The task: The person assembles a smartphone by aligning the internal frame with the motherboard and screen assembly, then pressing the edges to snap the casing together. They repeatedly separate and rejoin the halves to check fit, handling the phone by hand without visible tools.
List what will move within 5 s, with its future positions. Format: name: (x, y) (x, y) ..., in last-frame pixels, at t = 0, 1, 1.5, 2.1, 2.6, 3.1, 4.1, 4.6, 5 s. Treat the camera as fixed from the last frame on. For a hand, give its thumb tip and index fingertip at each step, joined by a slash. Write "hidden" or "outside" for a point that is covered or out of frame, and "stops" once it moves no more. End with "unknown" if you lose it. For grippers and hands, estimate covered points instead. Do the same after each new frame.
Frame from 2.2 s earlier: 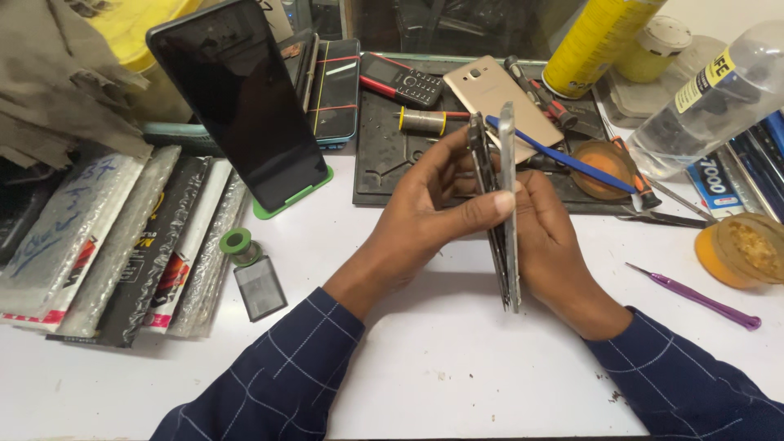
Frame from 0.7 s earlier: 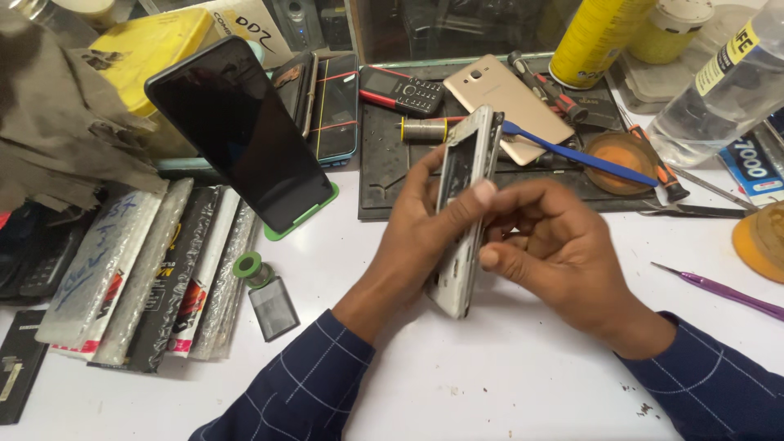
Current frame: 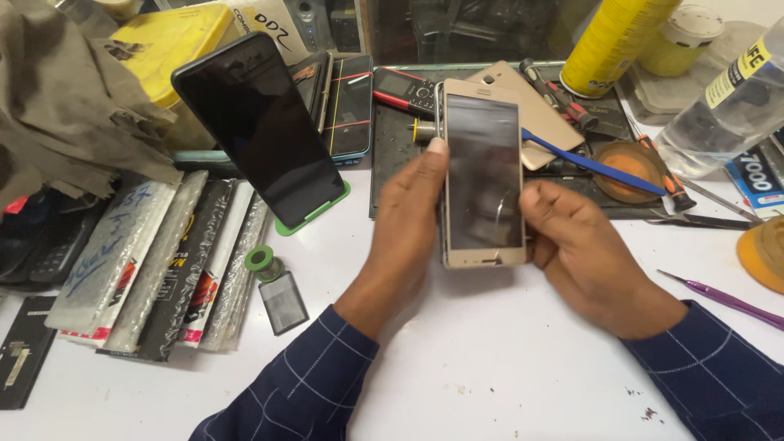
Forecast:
white and silver phone midframe: (478, 174) (482, 189) (465, 185) (460, 187) (465, 181) (470, 199) (497, 253) (546, 182) (545, 187)
gold phone screen assembly with motherboard: (484, 174) (510, 176) (492, 176) (479, 181) (486, 176) (493, 191) (506, 278) (543, 212) (536, 220)
left hand: (442, 147)/(481, 164) (481, 181)/(485, 192) (477, 189)/(472, 181) (469, 201)/(456, 172) (467, 204)/(443, 191) (466, 196)/(455, 179) (512, 227)/(517, 179) (469, 215)/(476, 220) (475, 217)/(477, 228)
right hand: (528, 192)/(506, 208) (503, 233)/(530, 156) (501, 225)/(516, 165) (524, 200)/(514, 167) (609, 143)/(599, 134) (501, 236)/(513, 159) (530, 202)/(576, 197) (613, 136)/(626, 159) (602, 149)/(611, 165)

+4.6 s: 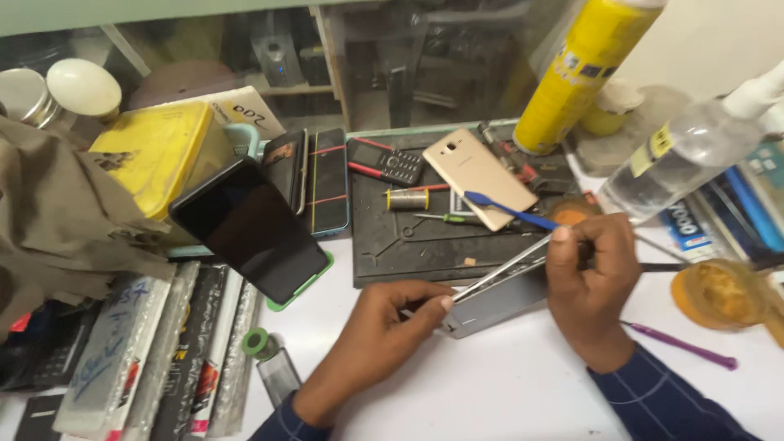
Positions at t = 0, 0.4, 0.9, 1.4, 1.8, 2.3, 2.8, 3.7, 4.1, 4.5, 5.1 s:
white and silver phone midframe: (508, 272) (507, 281) (481, 289) (460, 297) (450, 311) (458, 321) (458, 320) (459, 319) (460, 326) (457, 311) (445, 317)
gold phone screen assembly with motherboard: (508, 298) (503, 311) (483, 319) (462, 327) (456, 336) (463, 342) (465, 346) (469, 342) (468, 345) (470, 347) (467, 362)
left hand: (448, 307)/(454, 302) (452, 312)/(455, 315) (443, 319)/(443, 324) (430, 321)/(426, 327) (429, 316)/(423, 323) (445, 323)/(422, 336) (443, 323)/(426, 330) (445, 331)/(436, 341) (456, 326)/(447, 339) (447, 309)/(432, 326) (418, 289)/(405, 296)
right hand: (558, 233)/(570, 249) (549, 250)/(558, 258) (511, 264)/(524, 259) (460, 314)/(484, 280) (442, 335)/(474, 300) (442, 352)/(487, 316) (444, 355)/(490, 318) (449, 350)/(497, 314) (441, 360)/(492, 319) (438, 363)/(490, 324) (453, 389)/(498, 337)

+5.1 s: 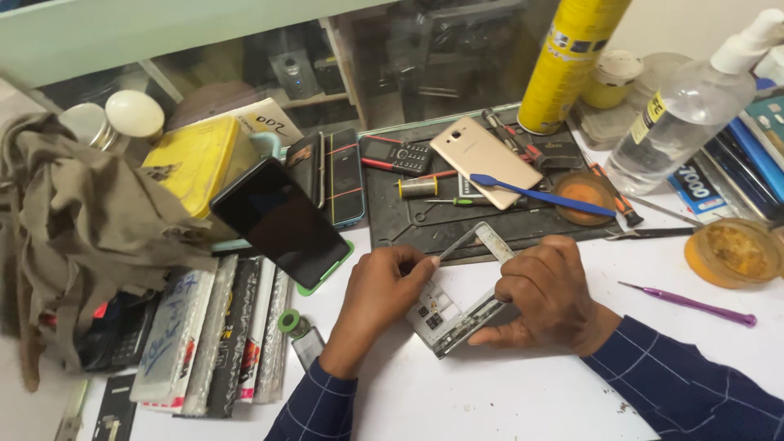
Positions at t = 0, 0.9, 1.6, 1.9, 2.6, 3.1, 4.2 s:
white and silver phone midframe: (461, 284) (458, 287) (454, 289) (449, 282) (419, 235) (411, 228) (448, 231)
gold phone screen assembly with motherboard: (480, 318) (411, 223) (497, 239) (525, 310) (504, 326) stops
left hand: (432, 258)/(422, 268) (394, 230)/(399, 229) (430, 262)/(414, 250) (417, 270)/(409, 259) (379, 228)/(374, 230) (370, 220)/(368, 218) (398, 236)/(403, 218)
right hand: (467, 341)/(506, 292) (534, 205)/(543, 193) (526, 230)/(522, 236) (526, 280)/(522, 281) (518, 258)/(511, 250) (551, 224)/(542, 214) (537, 220)/(541, 217)

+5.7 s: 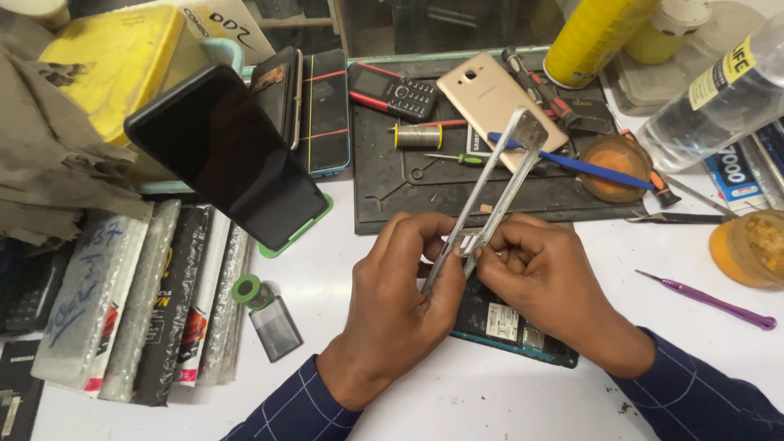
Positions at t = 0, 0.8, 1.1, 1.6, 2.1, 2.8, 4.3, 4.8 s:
white and silver phone midframe: (485, 202) (451, 215) (442, 217) (450, 211) (455, 204) (456, 210) (438, 185) (463, 244)
left hand: (459, 254)/(450, 225) (444, 240)/(440, 234) (434, 227)/(432, 231) (448, 231)/(444, 230) (457, 236)/(454, 234) (457, 238)/(455, 236) (438, 218)/(437, 214) (353, 171)/(413, 201)
right hand: (480, 260)/(486, 260) (519, 232)/(523, 231) (551, 197)/(537, 176) (490, 251)/(486, 243) (489, 264)/(486, 254) (492, 270)/(482, 261) (519, 208)/(509, 211) (539, 220)/(527, 218)

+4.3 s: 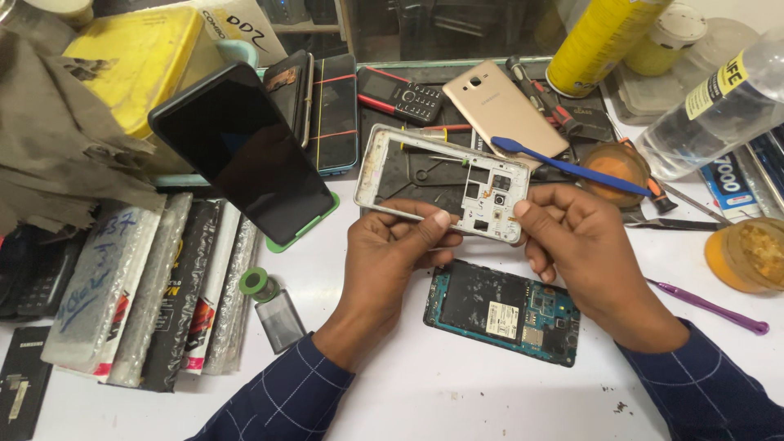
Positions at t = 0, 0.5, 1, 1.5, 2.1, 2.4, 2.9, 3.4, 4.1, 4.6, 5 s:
white and silver phone midframe: (442, 185) (464, 243) (458, 283) (432, 230) (427, 227) (432, 236) (431, 232) (438, 235) (436, 238) (466, 244) (469, 245)
gold phone screen assembly with motherboard: (502, 312) (502, 312) (502, 312) (501, 317) (632, 303) (603, 270) (626, 278) (612, 262) (606, 255) (546, 231) (487, 238)
left hand: (441, 216)/(440, 213) (362, 168)/(417, 199) (445, 251)/(457, 273) (403, 206)/(430, 219) (399, 205)/(425, 215) (403, 223)/(430, 225) (401, 216)/(427, 222) (402, 208)/(432, 226) (399, 216)/(425, 222) (433, 230)/(449, 236) (447, 241)/(459, 248)
right hand: (520, 209)/(510, 212) (539, 221)/(528, 220) (516, 231)/(500, 220) (536, 373)/(542, 276) (650, 346)/(738, 212) (574, 301)/(664, 183) (657, 301)/(595, 211) (683, 232)/(572, 229) (668, 247)/(572, 221) (562, 238)/(545, 209) (468, 259)/(511, 201)

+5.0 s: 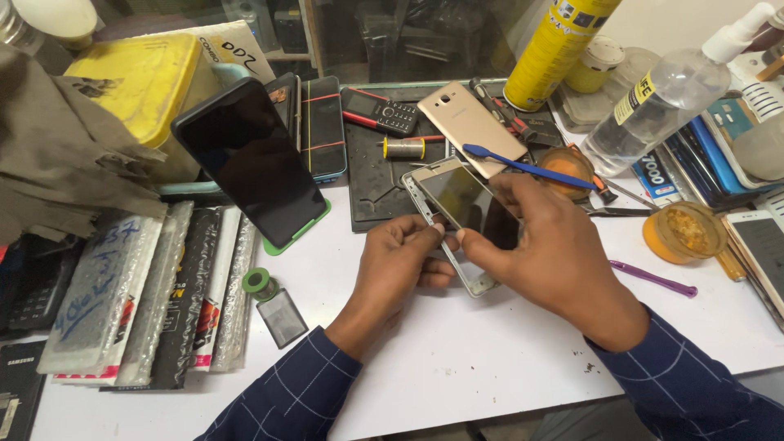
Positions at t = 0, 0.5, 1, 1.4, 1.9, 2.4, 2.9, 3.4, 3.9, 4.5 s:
white and silver phone midframe: (458, 229) (456, 228) (461, 231) (461, 233) (464, 234) (464, 230) (472, 240) (472, 266) (465, 280) (462, 259)
gold phone screen assembly with motherboard: (475, 217) (467, 220) (469, 223) (469, 225) (470, 227) (467, 225) (474, 237) (474, 264) (469, 278) (466, 257)
left hand: (439, 226)/(448, 233) (440, 228)/(450, 232) (447, 238)/(429, 205) (453, 251)/(402, 186) (455, 253)/(410, 184) (435, 236)/(406, 184) (445, 232)/(421, 180) (448, 245)/(445, 200) (428, 208)/(444, 227) (441, 222)/(443, 236)
right hand: (461, 235)/(492, 185) (457, 238)/(489, 189) (466, 246)/(494, 185) (464, 251)/(492, 186) (467, 251)/(493, 182) (461, 256)/(488, 187) (490, 193)/(484, 191) (481, 191)/(463, 212) (477, 203)/(472, 229) (484, 190)/(477, 214)

